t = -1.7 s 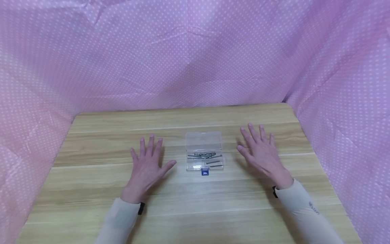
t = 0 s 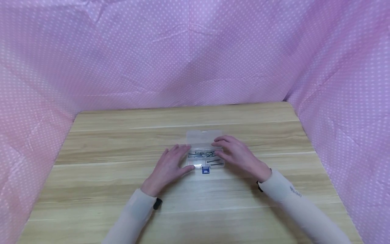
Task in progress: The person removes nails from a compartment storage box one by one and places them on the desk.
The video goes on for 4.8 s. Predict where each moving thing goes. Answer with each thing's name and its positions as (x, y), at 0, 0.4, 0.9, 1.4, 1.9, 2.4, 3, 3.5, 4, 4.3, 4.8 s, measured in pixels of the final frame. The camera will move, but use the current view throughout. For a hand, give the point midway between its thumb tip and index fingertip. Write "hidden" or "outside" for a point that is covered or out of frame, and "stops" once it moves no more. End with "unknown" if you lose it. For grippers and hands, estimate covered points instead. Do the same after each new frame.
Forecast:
long metal nail: hidden hidden hidden hidden hidden (207, 151) (212, 149) (221, 147) (229, 144) (231, 144) (235, 144)
right hand: (213, 150) (213, 154) (211, 155) (212, 156) (212, 155) (212, 154) (217, 151) (227, 148) (235, 146) (237, 146) (241, 146)

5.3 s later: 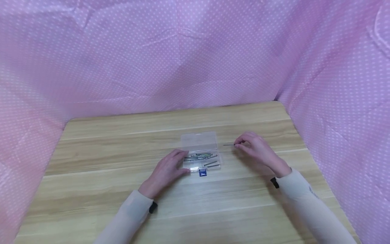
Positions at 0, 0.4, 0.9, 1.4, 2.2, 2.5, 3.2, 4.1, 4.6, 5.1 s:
long metal nail: (230, 144) (231, 145) (235, 146) (237, 145) stops
right hand: (236, 146) (237, 146) (239, 146) (241, 145) (241, 145) (242, 144) (235, 146) (215, 153) (210, 155) (208, 156)

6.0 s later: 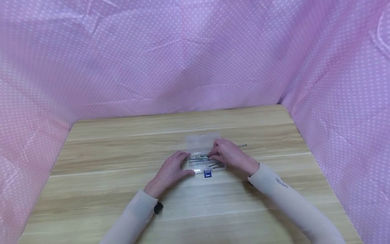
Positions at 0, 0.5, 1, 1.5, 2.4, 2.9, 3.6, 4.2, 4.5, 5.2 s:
long metal nail: hidden hidden hidden hidden (210, 153) (215, 151) (223, 149) (229, 148) (232, 148) (239, 148)
right hand: (208, 159) (208, 160) (209, 159) (209, 158) (213, 155) (219, 152) (230, 150) (235, 150) (239, 150) (246, 149)

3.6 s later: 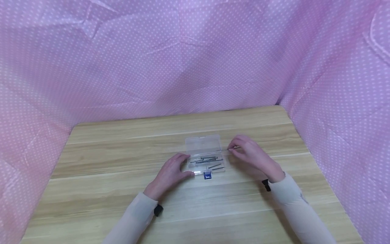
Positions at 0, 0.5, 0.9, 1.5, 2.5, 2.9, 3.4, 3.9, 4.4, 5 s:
long metal nail: (222, 150) (228, 149) (231, 149) (238, 149) (240, 150) stops
right hand: (229, 151) (234, 151) (238, 151) (245, 150) (244, 149) (244, 149) (243, 149) (244, 150) (244, 149) (240, 153)

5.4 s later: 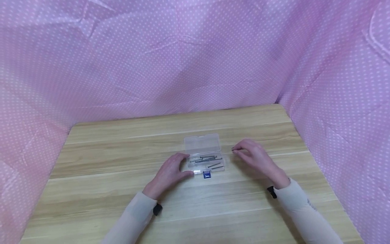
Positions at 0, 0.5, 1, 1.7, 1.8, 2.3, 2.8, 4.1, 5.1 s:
right hand: (234, 153) (226, 156) (219, 157) (211, 159) (211, 159) (210, 159) (210, 160) (211, 160) (214, 158)

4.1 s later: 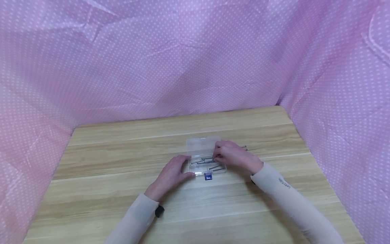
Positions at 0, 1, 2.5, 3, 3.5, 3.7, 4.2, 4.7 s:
long metal nail: hidden (211, 157) (224, 153) (229, 152) (236, 152) (238, 152) (240, 152) (241, 152)
right hand: (213, 162) (215, 160) (230, 155) (237, 153) (244, 152) (246, 152) (247, 153) (249, 153)

